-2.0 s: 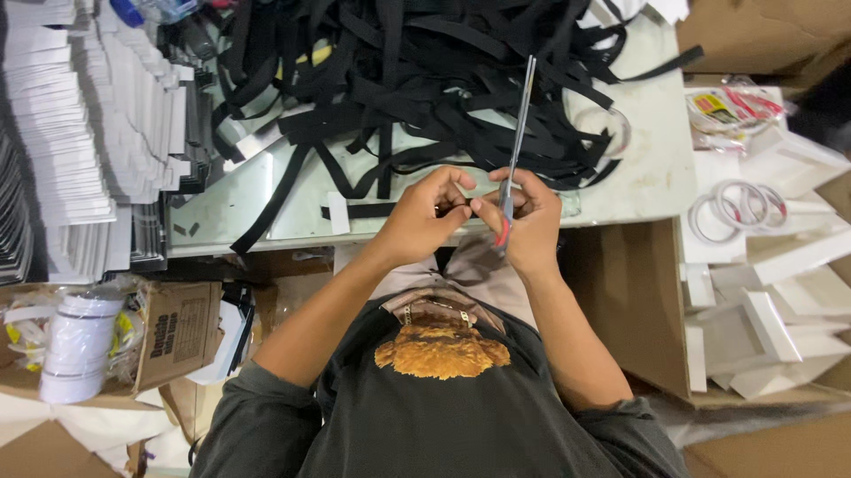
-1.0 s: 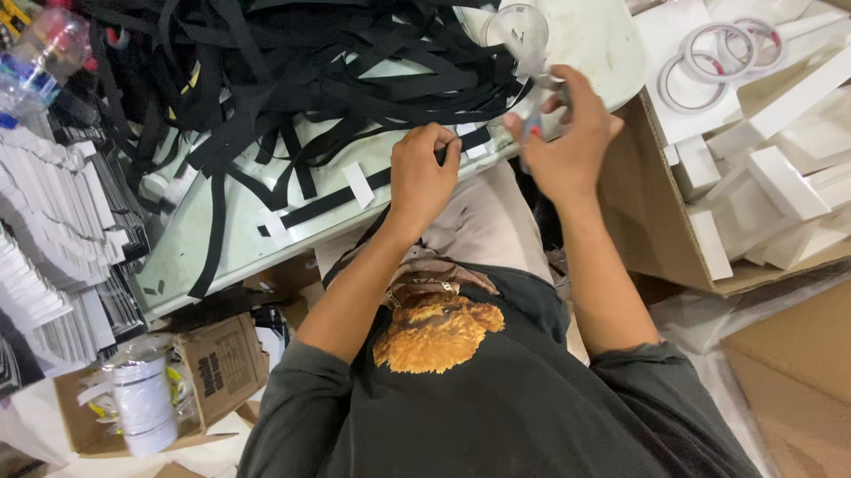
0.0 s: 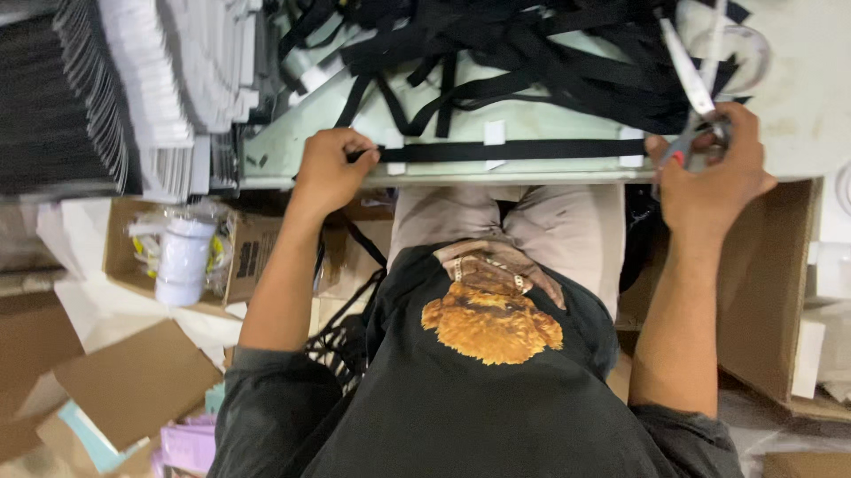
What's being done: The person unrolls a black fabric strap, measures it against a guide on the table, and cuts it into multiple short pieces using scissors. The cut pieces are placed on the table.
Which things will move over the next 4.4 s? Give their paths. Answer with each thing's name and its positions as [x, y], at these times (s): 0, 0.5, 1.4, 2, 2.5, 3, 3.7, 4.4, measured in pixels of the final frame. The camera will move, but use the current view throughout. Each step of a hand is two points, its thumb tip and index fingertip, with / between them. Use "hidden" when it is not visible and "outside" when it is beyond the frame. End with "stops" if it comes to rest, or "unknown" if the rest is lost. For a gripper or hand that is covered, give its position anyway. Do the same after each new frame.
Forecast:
scissors with red and grey handles: [702, 109] [612, 167] [551, 63] [543, 58] [583, 61] [781, 97] [706, 113] [706, 110]
long black fabric strap: [512, 150] [413, 99] outside outside [523, 104] [624, 150] [582, 154] [495, 154]
left hand: [378, 151]/[380, 155] [405, 106]/[403, 113] outside/[542, 3] [516, 4]/[519, 20] [545, 100]/[556, 109] [620, 157]/[628, 147] [549, 159]/[545, 153] [361, 158]/[366, 164]
right hand: [653, 151]/[704, 115] [575, 188]/[610, 170] [521, 102]/[531, 75] [513, 90]/[521, 83] [531, 88]/[561, 62] [718, 107]/[801, 77] [658, 147]/[714, 112] [663, 146]/[709, 114]

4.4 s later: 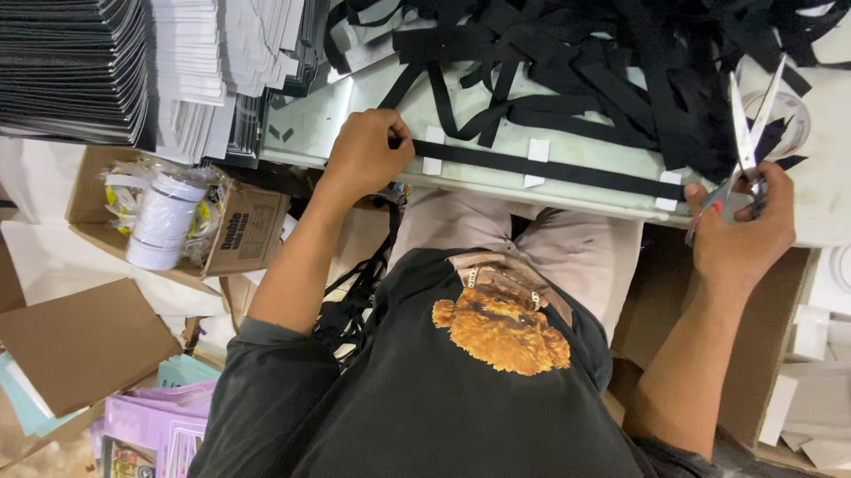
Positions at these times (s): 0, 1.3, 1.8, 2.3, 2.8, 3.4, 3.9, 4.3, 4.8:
scissors with red and grey handles: [747, 162] [588, 165] [643, 139] [781, 180] [765, 183] [744, 173] stops
long black fabric strap: [539, 167] [561, 98] [598, 155] [653, 185] [678, 190] [605, 194] [552, 188] [550, 177] [549, 169]
left hand: [403, 146]/[407, 153] [592, 89]/[595, 102] [594, 144]/[602, 141] [625, 178]/[635, 176] [659, 187]/[664, 181] [540, 196]/[535, 196] [420, 180]/[412, 190] [412, 173]/[393, 179] [404, 141]/[407, 144]
right hand: [697, 189]/[750, 166] [549, 195]/[565, 163] [587, 171]/[619, 135] [704, 184]/[761, 169] [696, 196]/[785, 186] [690, 189]/[752, 171] [695, 193]/[751, 174] stops

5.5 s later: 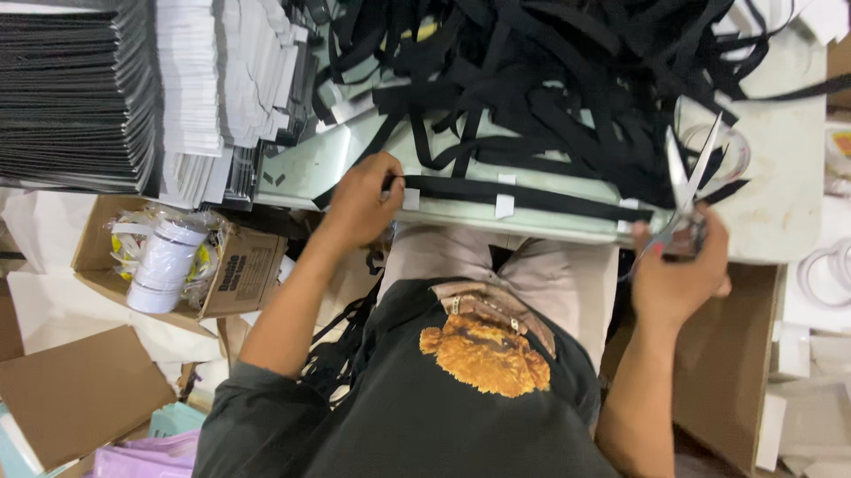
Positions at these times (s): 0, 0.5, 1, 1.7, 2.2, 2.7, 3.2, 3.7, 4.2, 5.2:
scissors with red and grey handles: [685, 202] [530, 220] [556, 118] [606, 116] [639, 161] [518, 177] [689, 52] [703, 255] [745, 264] [710, 195]
long black fabric strap: [519, 195] [488, 147] [519, 76] [528, 108] [583, 168] [428, 200] [428, 258] [544, 284] [620, 218] [632, 213]
short black strap piece: hidden [572, 192] [544, 135] [548, 168] [595, 177] [526, 229] hidden hidden hidden hidden
left hand: [399, 186]/[401, 184] [506, 139]/[508, 149] [549, 57]/[551, 70] [550, 104]/[555, 106] [579, 163]/[588, 116] [438, 182]/[448, 190] [412, 220]/[432, 242] [544, 297]/[555, 273] [637, 218]/[639, 225] [623, 217]/[619, 214]
right hand: [646, 234]/[691, 210] [502, 258]/[511, 221] [516, 168]/[537, 131] [556, 148]/[575, 124] [575, 184]/[611, 158] [524, 209]/[554, 178] [673, 84]/[684, 77] [656, 266]/[697, 258] [700, 264]/[735, 260] [676, 208]/[731, 195]

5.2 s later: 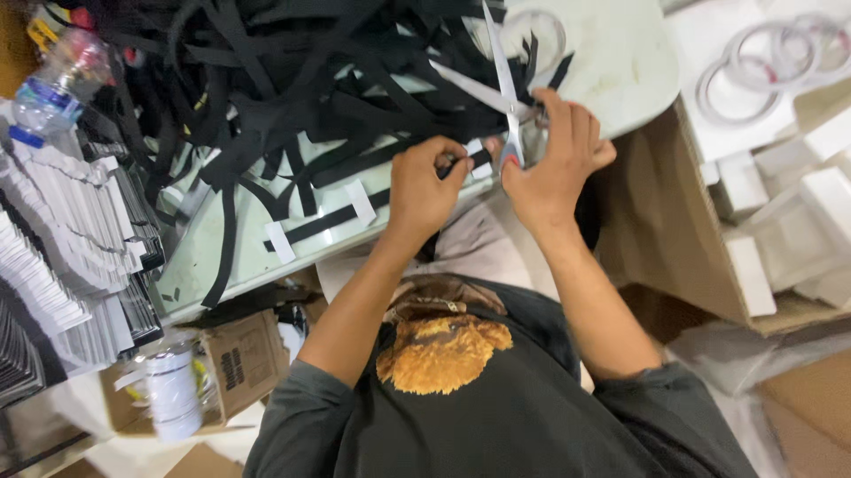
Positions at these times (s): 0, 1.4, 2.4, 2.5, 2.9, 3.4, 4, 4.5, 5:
scissors with red and grey handles: [512, 106] [506, 114] [378, 252] [375, 252] [370, 248] [369, 248] [373, 242] [383, 244] [336, 180]
long black fabric strap: [465, 159] [360, 208] [300, 240] [300, 242] [303, 241] [307, 238] [308, 233] [321, 236] [345, 280]
short black strap piece: hidden hidden hidden hidden hidden hidden hidden [333, 200] [322, 218]
left hand: [469, 162]/[464, 161] [254, 251]/[261, 254] [308, 218]/[320, 218] [309, 220]/[320, 220] [311, 220]/[320, 224] [317, 218]/[325, 222] [319, 217]/[327, 217] [318, 228]/[328, 226] [348, 270]/[358, 266]
right hand: [493, 135]/[530, 96] [486, 156]/[505, 116] [370, 304]/[369, 263] [364, 298]/[363, 261] [360, 286]/[359, 260] [360, 281]/[358, 260] [366, 277]/[368, 253] [368, 276]/[372, 247] [348, 215]/[351, 184]

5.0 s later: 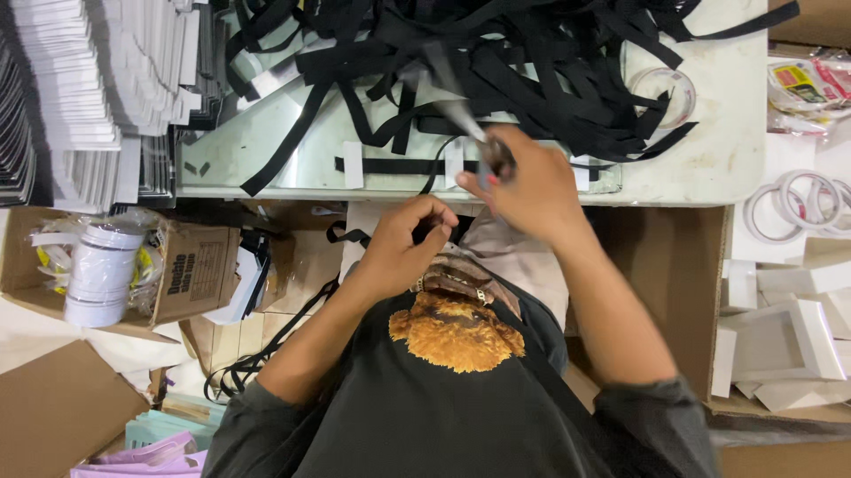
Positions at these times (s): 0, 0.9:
scissors with red and grey handles: [472, 130] [657, 145]
long black fabric strap: [436, 228] [496, 237]
short black strap piece: [439, 159] [462, 91]
left hand: [445, 220]/[456, 220] [496, 229]/[514, 217]
right hand: [468, 169]/[479, 141] [594, 166]/[624, 113]

